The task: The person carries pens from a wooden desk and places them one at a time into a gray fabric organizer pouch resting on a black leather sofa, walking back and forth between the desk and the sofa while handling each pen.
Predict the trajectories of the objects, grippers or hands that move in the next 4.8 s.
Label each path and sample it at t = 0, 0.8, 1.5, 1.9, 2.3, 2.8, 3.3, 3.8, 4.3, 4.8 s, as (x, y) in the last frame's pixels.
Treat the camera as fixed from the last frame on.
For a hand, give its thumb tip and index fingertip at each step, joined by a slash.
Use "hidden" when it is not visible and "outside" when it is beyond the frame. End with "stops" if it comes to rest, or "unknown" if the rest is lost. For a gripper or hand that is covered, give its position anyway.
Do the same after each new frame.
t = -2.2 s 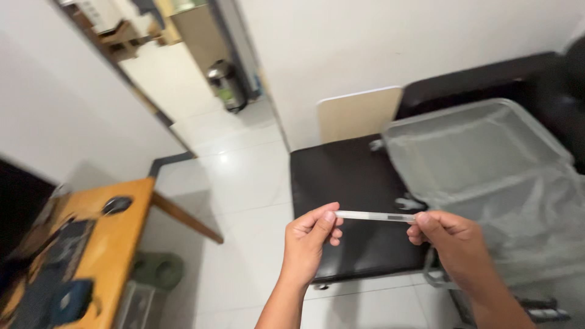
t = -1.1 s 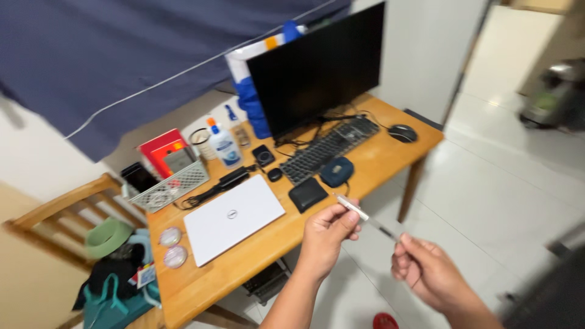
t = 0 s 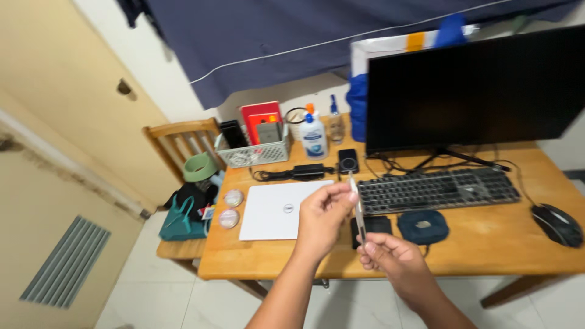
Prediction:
white pen: (358, 210) (298, 127) (307, 107) (305, 107) (301, 106) stops
left hand: (354, 197)/(352, 189) (291, 107)/(293, 104) (313, 96)/(312, 94) (317, 105)/(316, 104) (315, 108)/(316, 107) (305, 109)/(299, 93) (269, 149)/(275, 142) (241, 224)/(248, 207) (204, 272)/(217, 243) (170, 276)/(188, 246)
right hand: (370, 247)/(360, 240) (312, 157)/(312, 151) (318, 172)/(320, 170) (316, 174)/(319, 172) (318, 176)/(320, 173) (322, 178)/(322, 174) (314, 166)/(316, 159) (317, 218)/(318, 205) (309, 269)/(311, 244) (286, 277)/(292, 251)

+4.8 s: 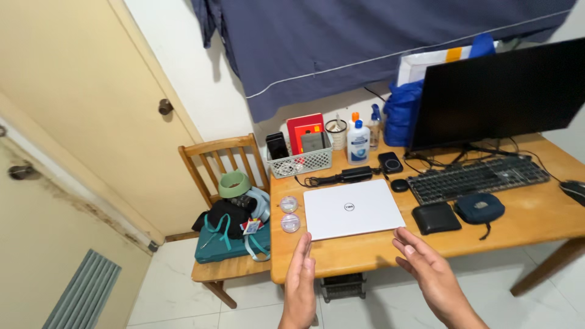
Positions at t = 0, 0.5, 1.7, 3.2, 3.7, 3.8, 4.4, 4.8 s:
left hand: (308, 259)/(307, 236) (368, 277)/(374, 253) unknown
right hand: (410, 248)/(400, 231) (502, 323)/(495, 301) unknown

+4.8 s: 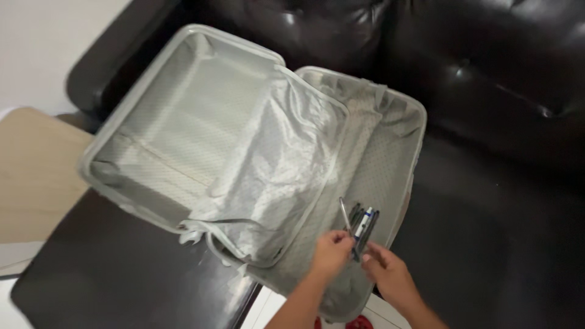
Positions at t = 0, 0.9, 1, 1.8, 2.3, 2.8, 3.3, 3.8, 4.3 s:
clear pen with black clip and blue end: (347, 224) (391, 255) (406, 259) (452, 228) (435, 216) (419, 189) (390, 231) (393, 283) outside
left hand: (351, 239)/(352, 240) (342, 268)/(346, 254) (348, 280)/(354, 262) (368, 265)/(369, 237) (407, 228)/(400, 182) (473, 268)/(439, 224) (399, 283)/(399, 252) outside/(368, 321) outside
right hand: (366, 257)/(365, 246) (453, 252)/(431, 240) (476, 254)/(455, 236) (568, 221)/(526, 198) (484, 256)/(475, 237) (421, 256)/(433, 246) (433, 239)/(408, 220) (438, 249)/(405, 231) (354, 288)/(330, 272)

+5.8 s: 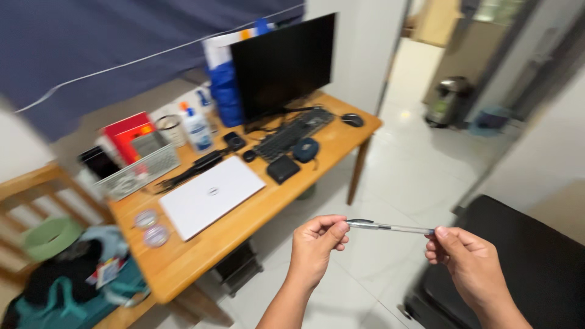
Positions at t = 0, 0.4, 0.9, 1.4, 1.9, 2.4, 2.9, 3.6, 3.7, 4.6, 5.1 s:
clear pen with black clip and blue end: (390, 228) (309, 203) (273, 160) (250, 153) (218, 154) (168, 153) (160, 144) (157, 134) (147, 121) hidden hidden
left hand: (344, 225)/(347, 219) (269, 211)/(272, 210) (242, 172)/(244, 173) (227, 174)/(226, 173) (210, 181)/(211, 180) (169, 157)/(171, 156) (157, 143)/(161, 143) (146, 126)/(145, 127) (139, 118)/(138, 119) (152, 125)/(151, 125) (158, 130)/(155, 130)
right hand: (443, 230)/(430, 239) (349, 194)/(342, 203) (302, 153)/(296, 158) (270, 138)/(264, 139) (227, 135)/(223, 138) (170, 138)/(169, 140) (177, 157)/(173, 155) (183, 151)/(181, 147) (185, 154)/(183, 150) (191, 162)/(189, 162) (187, 155)/(185, 155)

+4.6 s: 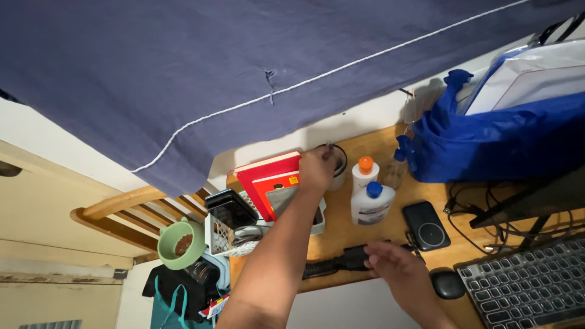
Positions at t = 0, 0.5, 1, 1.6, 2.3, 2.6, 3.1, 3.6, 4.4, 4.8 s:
left hand: (334, 154)/(331, 149) (339, 158)/(334, 154) (341, 157)/(334, 155) (321, 210)/(318, 204) (286, 318)/(283, 279) (282, 327)/(278, 284) outside/(276, 290) outside/(275, 306) outside outside
right hand: (375, 259)/(370, 247) (375, 251)/(369, 239) (380, 254)/(373, 244) (378, 252)/(371, 239) (383, 284)/(376, 253) (385, 293)/(380, 253) (390, 309)/(386, 267) outside/(392, 293) outside outside

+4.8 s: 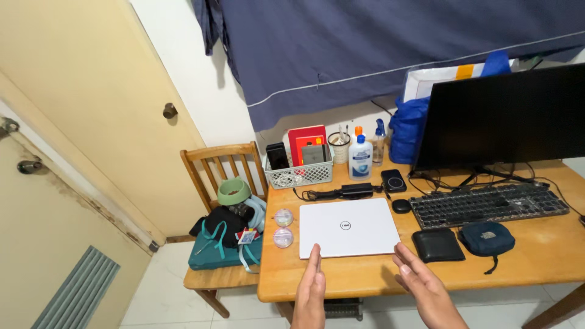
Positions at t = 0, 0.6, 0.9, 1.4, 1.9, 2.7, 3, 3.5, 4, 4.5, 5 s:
left hand: (319, 274)/(316, 250) (289, 274)/(290, 247) (293, 276)/(299, 252) (366, 315)/(377, 288) outside unknown
right hand: (405, 266)/(400, 247) (388, 269)/(385, 249) (398, 287)/(399, 263) outside outside unknown

